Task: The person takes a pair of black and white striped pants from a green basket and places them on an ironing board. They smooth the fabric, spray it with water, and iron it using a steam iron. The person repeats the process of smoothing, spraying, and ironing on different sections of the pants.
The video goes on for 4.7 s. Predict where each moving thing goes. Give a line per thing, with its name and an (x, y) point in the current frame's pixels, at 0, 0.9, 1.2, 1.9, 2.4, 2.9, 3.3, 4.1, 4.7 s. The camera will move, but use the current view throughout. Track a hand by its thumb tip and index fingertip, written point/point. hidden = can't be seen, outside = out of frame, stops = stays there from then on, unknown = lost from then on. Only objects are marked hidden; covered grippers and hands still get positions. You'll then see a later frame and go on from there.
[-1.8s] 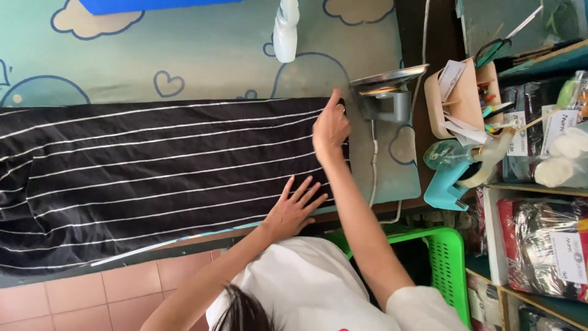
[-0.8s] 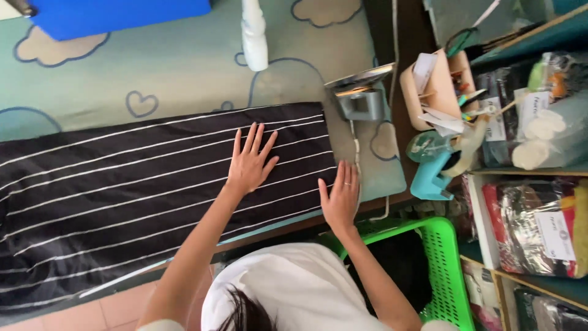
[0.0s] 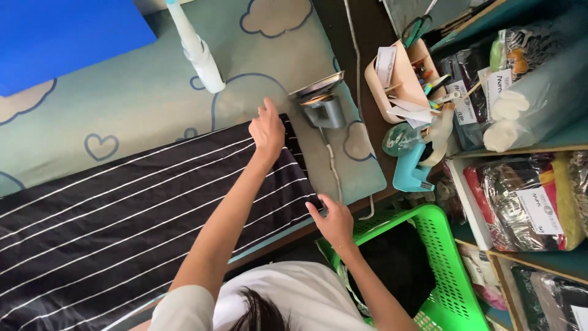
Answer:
white spray bottle with blue nozzle: (201, 57) (201, 57) (198, 68) (317, 223) (165, 275) (108, 290) (209, 255) (193, 53) (194, 54)
black and white striped pants: (115, 232) (82, 250) stops
left hand: (273, 124)/(267, 108) (263, 199)/(248, 173) (267, 201)/(250, 174) (165, 274)/(131, 270) (121, 314)/(87, 309) outside (68, 302)/(63, 295) (176, 186)/(152, 162) (177, 189)/(155, 164)
right hand: (307, 205)/(318, 198) (190, 80)/(208, 38) (182, 71)/(191, 35) (277, 210)/(281, 214) (84, 302)/(109, 298) outside/(33, 321) (136, 246)/(153, 252) (157, 48)/(154, 24) (301, 143)/(327, 136)

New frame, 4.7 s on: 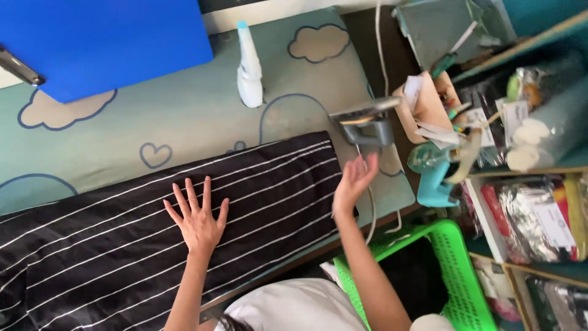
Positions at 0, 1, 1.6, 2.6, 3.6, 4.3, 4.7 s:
gray steam iron: (366, 122) (283, 180) (261, 233) (328, 164) (221, 237) (224, 237) (283, 176)
left hand: (229, 201)/(209, 177) (195, 209)/(173, 188) (214, 240)/(197, 221) (251, 232)/(239, 206) (166, 268)/(144, 251) (159, 270)/(129, 257) (159, 271)/(127, 258)
right hand: (345, 161)/(369, 155) (268, 170)/(290, 158) (252, 222)/(276, 207) (321, 146)/(339, 145) (210, 235)/(227, 217) (217, 224)/(234, 220) (274, 159)/(288, 158)

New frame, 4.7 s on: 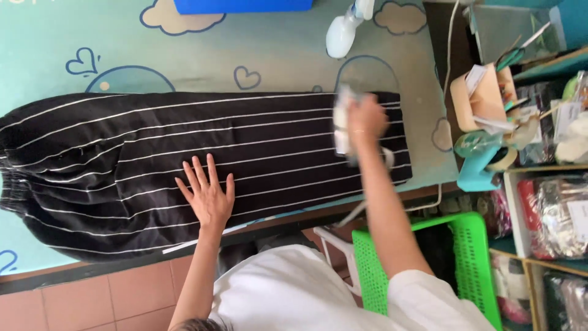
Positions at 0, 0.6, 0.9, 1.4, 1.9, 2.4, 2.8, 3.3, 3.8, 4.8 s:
gray steam iron: (349, 123) (291, 173) (385, 145) (251, 118) (359, 110) (306, 137) (252, 156) (352, 152) (232, 141) (175, 178)
left hand: (231, 175)/(208, 155) (233, 174)/(215, 155) (266, 190)/(252, 170) (273, 191)/(252, 167) (271, 193)/(255, 170) (270, 191)/(252, 169) (215, 217)/(186, 210) (243, 201)/(227, 181) (178, 185)/(146, 177) (31, 180)/(19, 184)
right hand: (347, 103)/(359, 107) (293, 167)/(305, 158) (379, 129)/(392, 134) (237, 116)/(249, 107) (352, 98)/(367, 102) (295, 126)/(309, 118) (238, 166)/(247, 149) (337, 149)/(355, 148) (212, 143)/(230, 131) (155, 183)/(179, 167)

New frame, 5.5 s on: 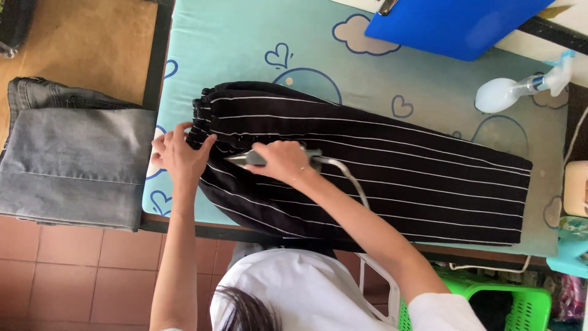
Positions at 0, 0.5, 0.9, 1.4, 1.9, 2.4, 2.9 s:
gray steam iron: (271, 160) (326, 144) (272, 106) (321, 119) (370, 143) (404, 165) (304, 158)
left hand: (216, 136)/(192, 129) (218, 101)/(205, 94) (220, 92)/(200, 94) (228, 98)/(210, 85) (315, 124)/(303, 98) (296, 162)/(299, 145) (241, 160)/(231, 145)
right hand: (252, 170)/(261, 154) (312, 147)/(329, 135) (248, 114)/(262, 104) (305, 108)/(326, 109) (363, 132)/(377, 139) (398, 150)/(414, 156) (290, 156)/(306, 148)

